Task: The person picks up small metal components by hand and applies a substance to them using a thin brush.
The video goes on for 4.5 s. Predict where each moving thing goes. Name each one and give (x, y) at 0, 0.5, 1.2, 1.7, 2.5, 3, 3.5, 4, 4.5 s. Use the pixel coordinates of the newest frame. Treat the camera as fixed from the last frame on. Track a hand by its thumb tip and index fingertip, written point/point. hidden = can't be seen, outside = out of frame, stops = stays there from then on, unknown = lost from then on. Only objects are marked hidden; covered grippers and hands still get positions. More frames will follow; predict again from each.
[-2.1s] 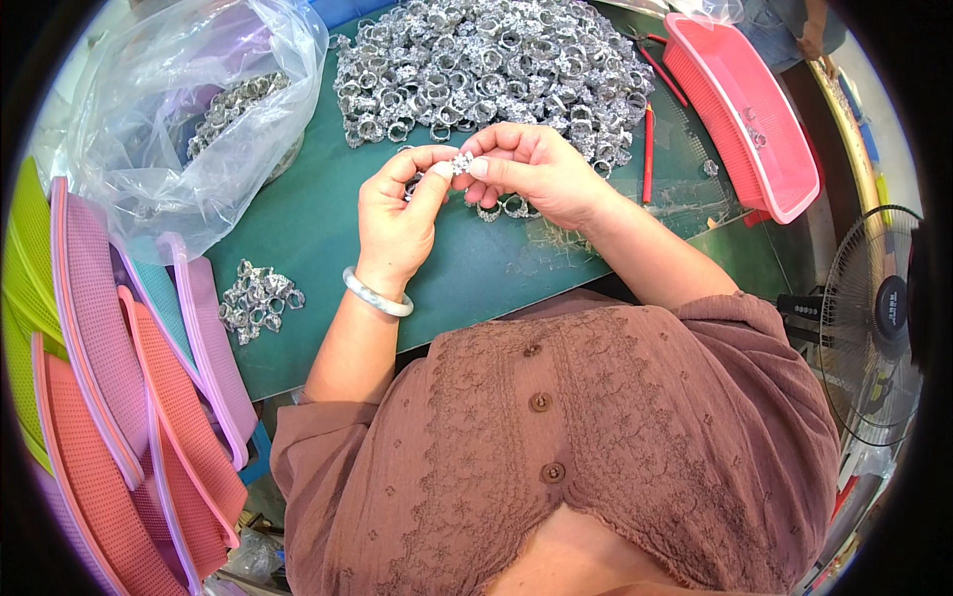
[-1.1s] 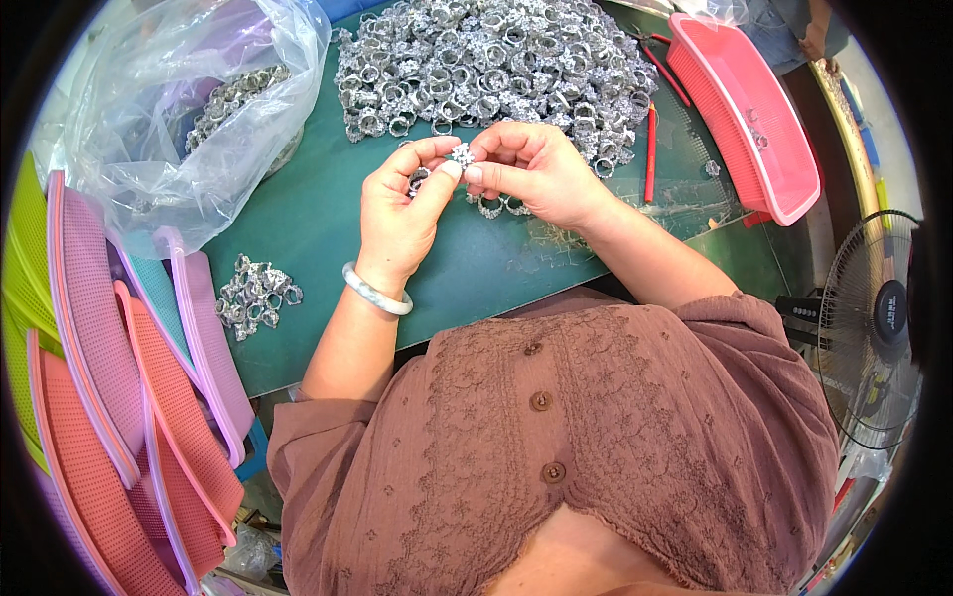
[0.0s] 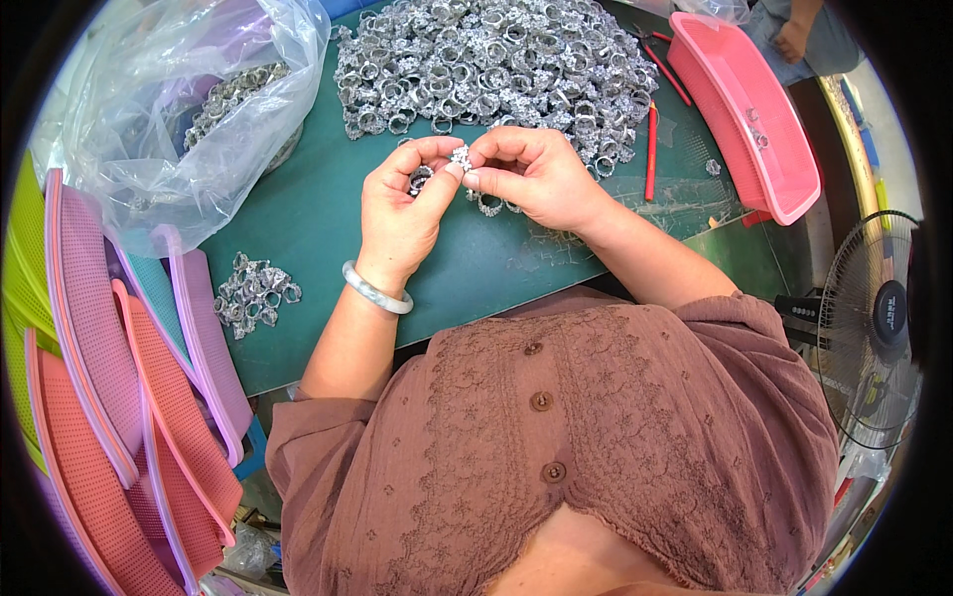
silver ornate ring: (460, 156) (463, 155) (432, 146) hidden hidden hidden hidden hidden hidden
handful of silver rings: (420, 180) (420, 182) (417, 188) (212, 102) hidden hidden hidden hidden hidden
left hand: (455, 167)/(457, 147) (455, 167)/(460, 147) (414, 147)/(432, 141) (202, 62)/(208, 44) (498, 198)/(490, 185) (493, 208)/(487, 175) (495, 210)/(489, 177) (497, 210)/(493, 173) (486, 196)/(483, 162)
right hand: (470, 178)/(469, 174) (471, 173)/(468, 168) (495, 154)/(472, 142) (474, 197)/(482, 172) (508, 200)/(492, 146) (514, 201)/(501, 171) (514, 202)/(504, 176) (519, 202)/(508, 177) (528, 185)/(516, 138)

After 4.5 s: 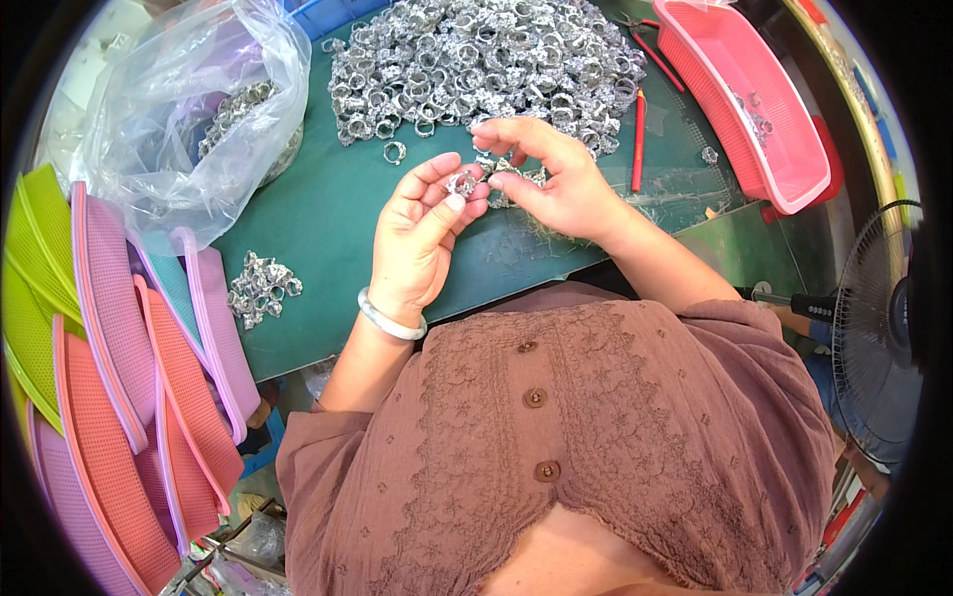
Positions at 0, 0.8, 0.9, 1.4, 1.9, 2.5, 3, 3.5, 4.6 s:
silver ornate ring: (463, 185) (429, 230) hidden hidden hidden hidden hidden hidden (427, 221)
silver ornate ring: hidden (468, 173) (471, 161) (480, 172) (481, 172) (481, 173) (480, 174) (476, 175) (419, 200)
left hand: (458, 193)/(457, 161) (435, 196)/(438, 176) (455, 195)/(455, 176) (474, 189)/(477, 178) (474, 187)/(480, 179) (476, 190)/(479, 181) (473, 189)/(477, 183) (463, 188)/(469, 181) (410, 207)/(419, 170)
right hand: (500, 180)/(482, 136) (475, 167)/(470, 163) (472, 156)/(463, 157) (475, 163)/(463, 163) (479, 168)/(467, 167) (480, 167)/(466, 167) (480, 167)/(468, 165) (481, 167)/(469, 163) (497, 161)/(496, 151)

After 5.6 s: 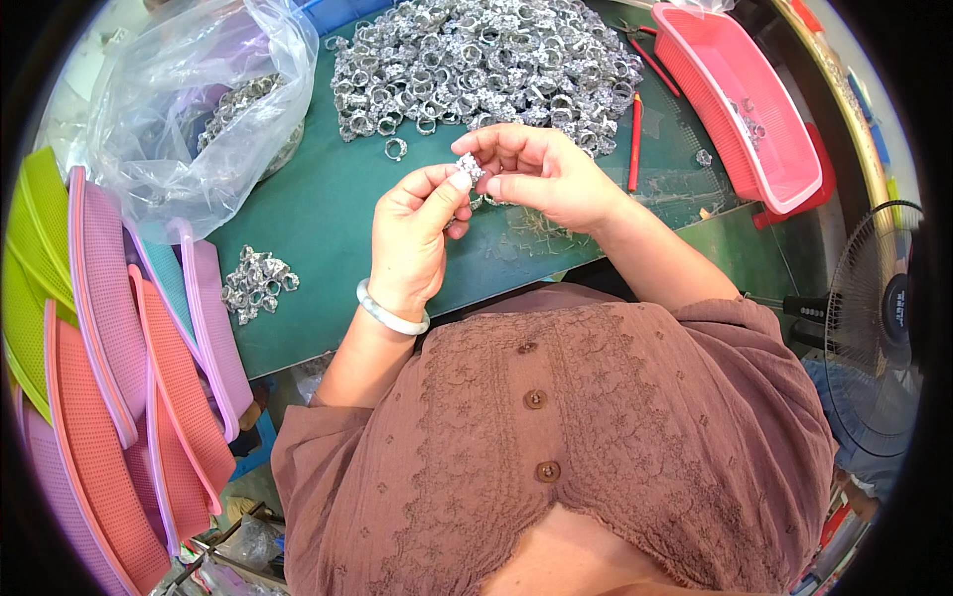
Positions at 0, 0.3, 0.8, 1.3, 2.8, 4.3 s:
left hand: (461, 178)/(466, 175) (466, 185)/(471, 173) (463, 185)/(469, 177) (453, 174)/(463, 178) (473, 192)/(470, 179) (458, 186)/(464, 181)
right hand: (486, 179)/(461, 155) (485, 180)/(463, 156) (487, 182)/(465, 157) (487, 187)/(462, 142) (475, 154)/(478, 174) (480, 187)/(474, 179)

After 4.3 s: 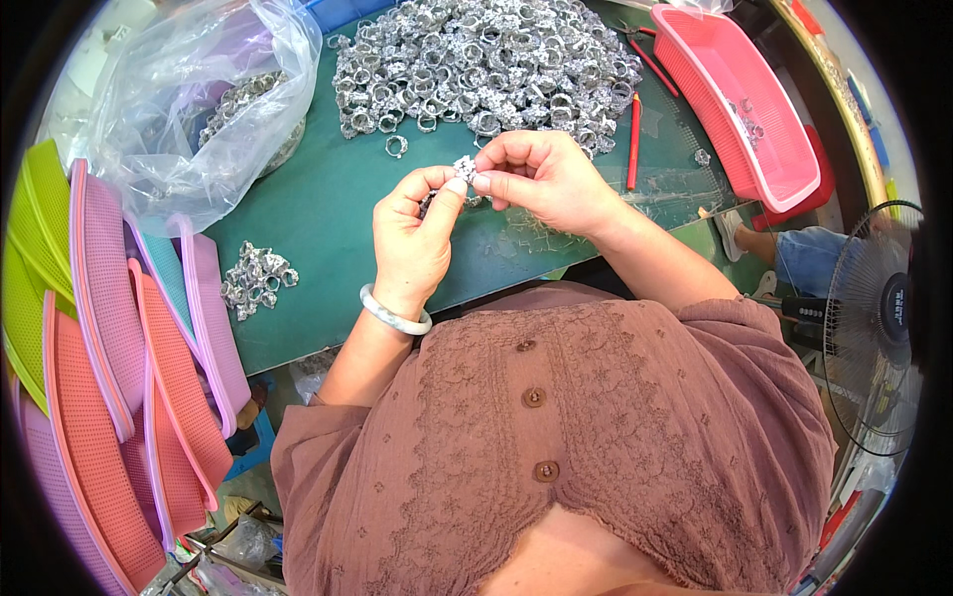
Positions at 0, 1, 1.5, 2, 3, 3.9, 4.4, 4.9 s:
silver ornate ring: hidden (478, 178) (479, 181) (479, 181) (509, 175) (507, 180) (509, 180) (510, 203)
left hand: (458, 182)/(464, 177) (459, 180)/(467, 179) (459, 180)/(469, 178) (418, 159)/(429, 149) (498, 183)/(506, 170) (501, 182)/(507, 182) (495, 179)/(513, 172) (496, 198)/(513, 190)
right hand: (479, 183)/(474, 175) (479, 197)/(480, 170) (478, 198)/(485, 172) (478, 199)/(487, 172) (504, 192)/(517, 169) (515, 192)/(521, 180) (518, 193)/(527, 182) (657, 147)/(640, 131)

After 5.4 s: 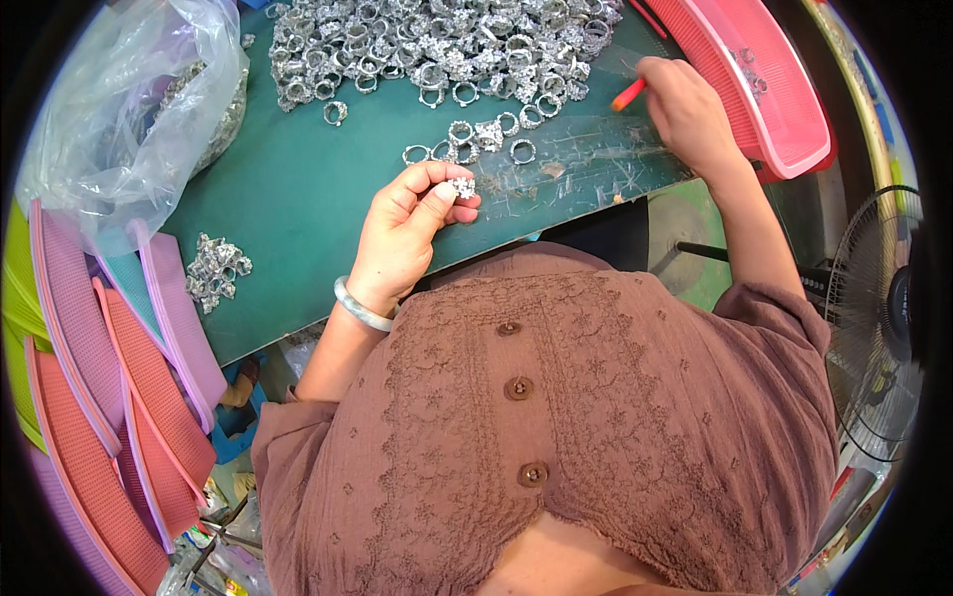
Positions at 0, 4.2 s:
red pencil-like applicator: (637, 88) (572, 166)
right hand: (651, 92)/(645, 78) (516, 184)/(522, 174)

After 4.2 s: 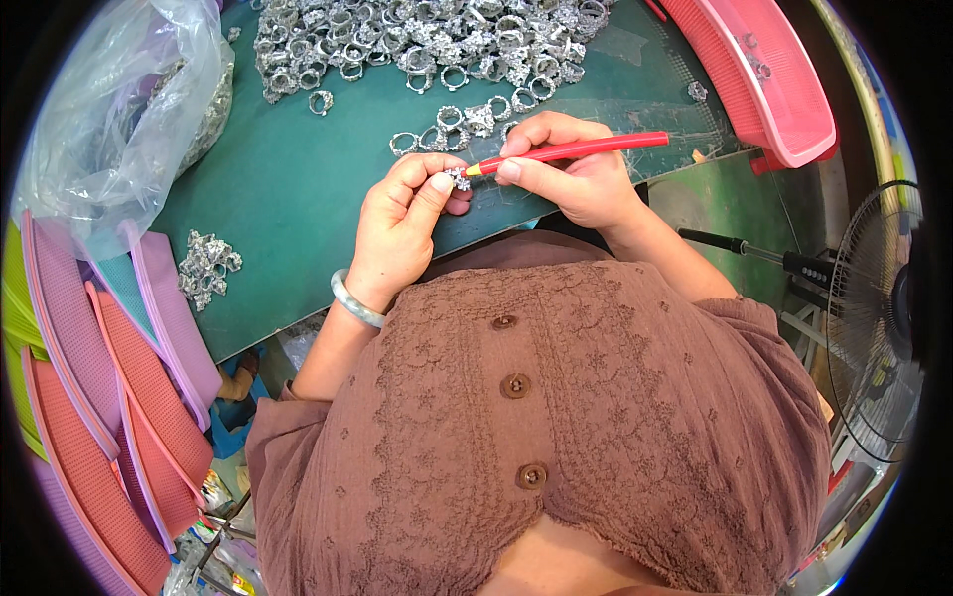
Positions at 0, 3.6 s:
right hand: (507, 171)/(513, 160) (527, 149)/(528, 139)

